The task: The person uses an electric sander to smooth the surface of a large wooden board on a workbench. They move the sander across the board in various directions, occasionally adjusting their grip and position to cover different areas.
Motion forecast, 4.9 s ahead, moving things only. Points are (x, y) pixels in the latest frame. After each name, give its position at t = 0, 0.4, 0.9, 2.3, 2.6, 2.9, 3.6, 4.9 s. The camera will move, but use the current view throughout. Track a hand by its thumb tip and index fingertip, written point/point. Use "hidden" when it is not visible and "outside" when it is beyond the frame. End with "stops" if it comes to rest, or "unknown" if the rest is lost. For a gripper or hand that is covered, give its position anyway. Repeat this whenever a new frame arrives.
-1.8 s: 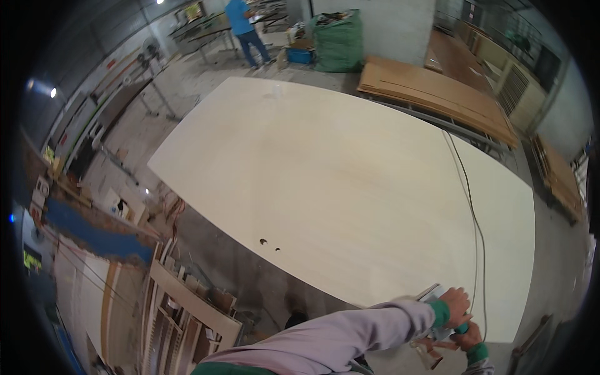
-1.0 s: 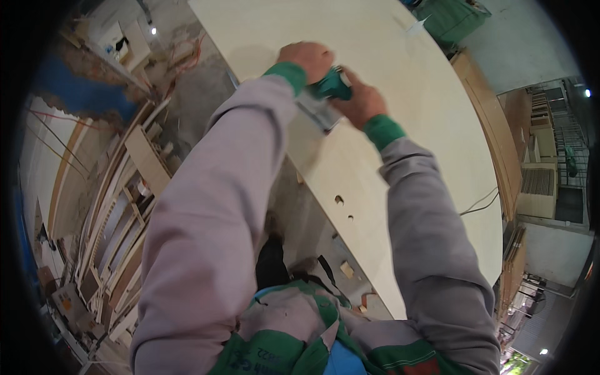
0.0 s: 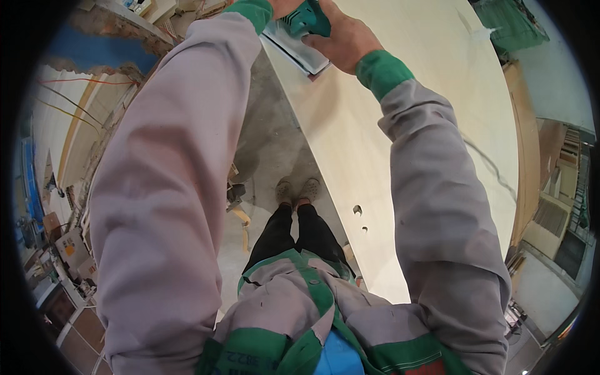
teal corded electric sander: (300, 33) (357, 212) (287, 87) (365, 65) (364, 92) (453, 64) (450, 146) (338, 12)
left hand: outside (381, 208)/(377, 206) (288, 60)/(282, 62) (392, 39)/(385, 36) (390, 78)/(384, 75) (479, 51)/(468, 49) (478, 140)/(472, 137) outside
right hand: (310, 48)/(322, 0) (366, 252)/(376, 215) (299, 134)/(296, 77) (354, 81)/(387, 65) (342, 133)/(380, 112) (454, 79)/(460, 73) (438, 159)/(459, 156) (334, 47)/(366, 32)

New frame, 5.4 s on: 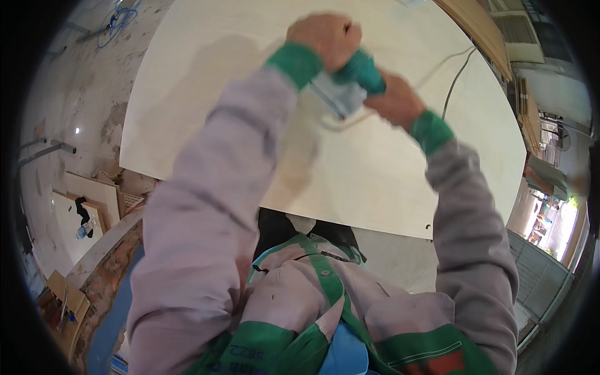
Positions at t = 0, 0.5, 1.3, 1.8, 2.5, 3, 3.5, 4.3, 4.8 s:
teal corded electric sander: (345, 82) (221, 191) (404, 232) (187, 179) (245, 187) (340, 2) (364, 67) (283, 173) (444, 90)
left hand: (354, 30)/(342, 36) (180, 162)/(184, 173) (428, 237)/(423, 233) (147, 151)/(160, 147) (203, 154)/(213, 145) (169, 166)/(162, 174) (195, 166)/(201, 166) (189, 167)/(197, 163) (197, 166)/(205, 165)
right hand: (362, 100)/(359, 76) (243, 227)/(237, 173) (429, 249)/(425, 221) (207, 194)/(188, 152) (256, 208)/(232, 155) (333, 0)/outside (372, 79)/(385, 34) (306, 192)/(282, 140) (443, 91)/(463, 78)

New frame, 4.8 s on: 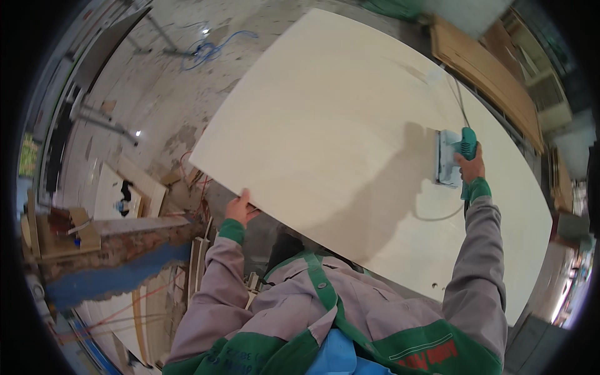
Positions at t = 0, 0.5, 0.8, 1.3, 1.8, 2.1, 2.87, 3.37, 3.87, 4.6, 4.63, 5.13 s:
teal corded electric sander: (456, 157) (273, 130) (200, 170) (354, 188) (298, 174) (264, 135) (337, 109) (321, 83) (313, 83) (335, 81) (346, 82) (485, 102)
small white plastic bottle: (435, 75) (435, 75) (435, 75) (435, 75) (435, 75) (435, 75) (435, 75) (435, 75) (435, 75) (424, 72) (432, 73) (496, 96)
left hand: (245, 189)/(251, 193) (252, 203)/(261, 202) (206, 198)/(211, 199) (193, 217)/(191, 214) (176, 130)/(177, 134) (190, 124)/(189, 125) (257, 47)/(255, 47) outside (390, 43)/(416, 61) (412, 76)/(419, 95) (419, 75)/(425, 93) (491, 95)/(494, 100)
right hand: (454, 157)/(474, 144) (276, 138)/(291, 96) (209, 192)/(212, 152) (346, 200)/(390, 194) (287, 177)/(325, 185) (247, 138)/(284, 154) (331, 104)/(331, 120) (324, 77)/(311, 87) (313, 74)/(303, 84) (335, 62)/(325, 67) (343, 60)/(334, 63) (483, 93)/(482, 104)

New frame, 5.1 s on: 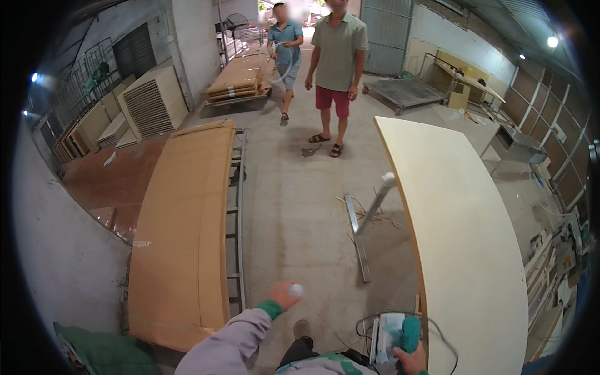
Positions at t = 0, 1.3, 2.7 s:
teal corded electric sander: (399, 339) (406, 280) hidden
small white plastic bottle: (296, 291) (307, 328) outside
left hand: (301, 300)/(296, 286) (312, 333)/(301, 330) outside
right hand: (396, 351)/(403, 341) (393, 282)/(398, 284) (95, 356)/(64, 292)

